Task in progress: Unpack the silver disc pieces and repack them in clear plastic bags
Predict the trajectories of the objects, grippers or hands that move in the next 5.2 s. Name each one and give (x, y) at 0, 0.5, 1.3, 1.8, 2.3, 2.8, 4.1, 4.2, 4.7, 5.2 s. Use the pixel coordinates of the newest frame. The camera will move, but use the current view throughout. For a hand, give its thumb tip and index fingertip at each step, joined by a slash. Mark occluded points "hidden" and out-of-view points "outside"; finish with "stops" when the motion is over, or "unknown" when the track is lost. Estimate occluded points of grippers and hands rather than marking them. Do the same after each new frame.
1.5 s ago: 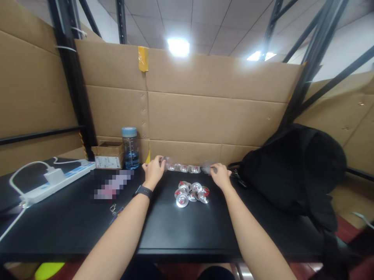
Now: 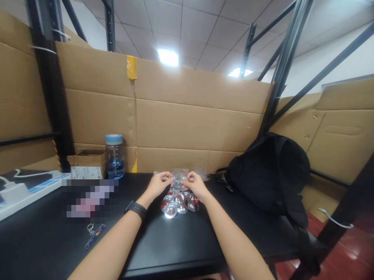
small clear plastic bag: (180, 177) (203, 178) (201, 176) (199, 175) hidden hidden hidden hidden hidden hidden
small clear plastic bag: (163, 175) (163, 175) (163, 175) (164, 175) (159, 181) (177, 180) (179, 177) (180, 177) (178, 175) (179, 179)
silver disc with red clip: (163, 176) (163, 176) (164, 176) (165, 175) (159, 182) (175, 180) (179, 179) (180, 182) (178, 183) hidden
left hand: (174, 179)/(173, 177) (161, 179)/(163, 178) (164, 184)/(165, 176) (164, 183)/(163, 175) (156, 186)/(157, 182) (173, 179)/(174, 178) (175, 179)/(175, 177) (175, 179)/(175, 176) (172, 177)/(172, 176) (176, 177)/(177, 182)
right hand: (183, 180)/(188, 178) (208, 180)/(210, 180) (206, 177)/(205, 177) (202, 178)/(204, 178) (205, 174)/(202, 175) (182, 178)/(182, 172) (184, 180)/(185, 172) (184, 179)/(187, 171) (184, 179)/(183, 176) (187, 182)/(182, 181)

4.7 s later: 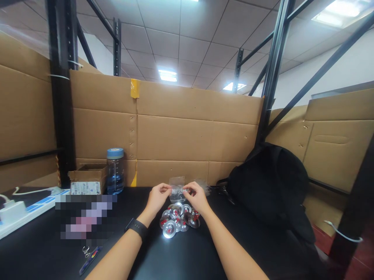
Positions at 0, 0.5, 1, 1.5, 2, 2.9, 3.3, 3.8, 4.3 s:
small clear plastic bag: (177, 188) (179, 193) (197, 188) (198, 187) hidden hidden hidden hidden hidden
small clear plastic bag: (171, 189) (171, 189) (171, 189) (171, 189) (171, 189) (163, 192) (163, 193) (176, 192) (180, 192)
silver disc with red clip: (171, 189) (171, 189) (171, 189) (171, 189) (171, 189) (162, 192) (162, 193) (176, 193) (178, 197)
left hand: (171, 190)/(171, 189) (175, 191)/(177, 195) (164, 196)/(168, 192) (165, 195)/(168, 190) (166, 194)/(169, 187) (161, 197)/(160, 192) (159, 194)/(160, 190) (176, 194)/(177, 187) (179, 193)/(179, 186)
right hand: (183, 192)/(182, 189) (186, 195)/(181, 194) (204, 192)/(202, 195) (196, 195)/(197, 191) (199, 197)/(199, 197) (196, 194)/(196, 196) (195, 194)/(194, 196) (183, 194)/(183, 191) (183, 193)/(184, 195)

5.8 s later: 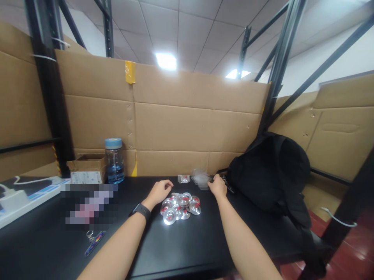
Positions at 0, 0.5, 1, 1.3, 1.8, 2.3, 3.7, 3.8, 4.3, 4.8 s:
small clear plastic bag: (183, 179) (183, 179) (178, 180) (168, 185) (176, 183) (178, 187) (181, 183) (188, 179) (205, 186) hidden
silver disc with red clip: (183, 179) (183, 179) (178, 180) (168, 185) (175, 181) (179, 188) (186, 193) (186, 193) (186, 193) hidden
left hand: (170, 187)/(173, 187) (179, 183)/(183, 177) (175, 184)/(176, 180) (164, 186)/(164, 184) (170, 182)/(173, 173) (176, 185)/(178, 176) (174, 181)/(173, 177) (175, 184)/(174, 177) (179, 196)/(182, 193) (178, 194)/(181, 192)
right hand: (209, 182)/(213, 180) (200, 183)/(204, 173) (199, 178)/(199, 175) (194, 181)/(193, 178) (182, 182)/(181, 173) (181, 187)/(183, 187) (188, 180)/(189, 178) (195, 175)/(197, 173) (210, 180)/(212, 176) (193, 197)/(191, 194)

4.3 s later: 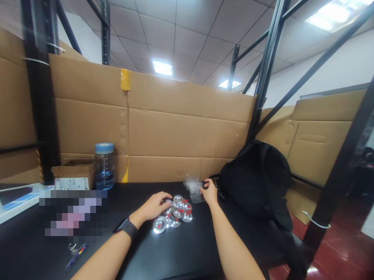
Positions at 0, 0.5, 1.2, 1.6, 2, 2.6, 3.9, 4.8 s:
small clear plastic bag: (196, 192) hidden hidden hidden (175, 191) stops
silver disc: hidden (176, 200) (173, 195) (177, 192) (205, 197) (205, 200) stops
silver disc: hidden hidden hidden hidden hidden (178, 198) (173, 192) (172, 194)
small red clip: hidden hidden (171, 195) (167, 194) (145, 196) hidden (143, 198) (143, 198)
left hand: (170, 203)/(173, 199) (168, 201)/(172, 199) (170, 196)/(171, 195) (163, 194)/(165, 195) (143, 196)/(144, 195) (159, 197)/(162, 196) (170, 195)/(173, 195) (168, 196)/(168, 200)
right hand: (201, 187)/(204, 183) (184, 204)/(182, 200) (170, 201)/(172, 194) (178, 198)/(179, 188) (206, 200)/(206, 196) (177, 204)/(174, 200) (178, 187)/(177, 191) (175, 187)/(173, 192)

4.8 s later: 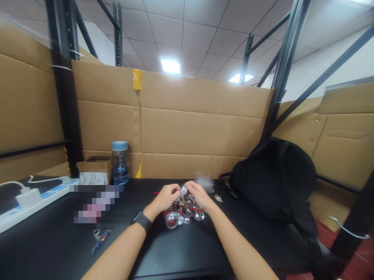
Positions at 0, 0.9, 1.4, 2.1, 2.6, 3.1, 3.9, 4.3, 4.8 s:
small clear plastic bag: (186, 188) (186, 188) (186, 188) (186, 188) (198, 189) (203, 183) hidden hidden hidden
silver disc: (184, 191) (215, 196) (216, 197) stops
silver disc: hidden hidden hidden hidden hidden hidden (190, 201) (190, 195) (183, 187)
left hand: (180, 193)/(179, 197) (155, 194)/(157, 190) (157, 194)/(159, 194) (159, 192)/(162, 192) (158, 194)/(162, 194) (158, 194)/(162, 194) (163, 189)/(166, 188) (174, 192)/(177, 193) (182, 188)/(184, 186)
right hand: (187, 184)/(184, 189) (218, 188)/(217, 190) unknown

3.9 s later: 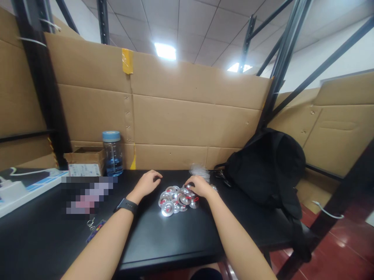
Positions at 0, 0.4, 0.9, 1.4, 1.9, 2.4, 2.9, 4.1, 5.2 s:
silver disc: (186, 191) (186, 184) (179, 178) (180, 177) (179, 179) (186, 178) (214, 186) hidden hidden
silver disc: hidden hidden hidden hidden hidden hidden hidden (188, 180) (202, 179)
small red clip: hidden hidden (178, 177) (179, 177) (176, 179) (173, 181) (153, 183) hidden hidden
small red clip: hidden hidden hidden hidden hidden hidden hidden (189, 180) (158, 177)
left hand: (159, 180)/(162, 178) (170, 182)/(173, 183) (179, 178)/(180, 177) (177, 180)/(179, 178) (177, 182)/(179, 183) (168, 183)/(169, 183) (150, 182)/(153, 182) (172, 182)/(176, 182) (157, 178)/(158, 180)
right hand: (190, 188)/(185, 187) (189, 185)/(185, 180) (180, 178)/(181, 177) (178, 184)/(181, 172) (178, 188)/(180, 174) (182, 186)/(183, 174) (214, 186)/(216, 179) (191, 181)/(190, 181) (198, 184)/(200, 179)

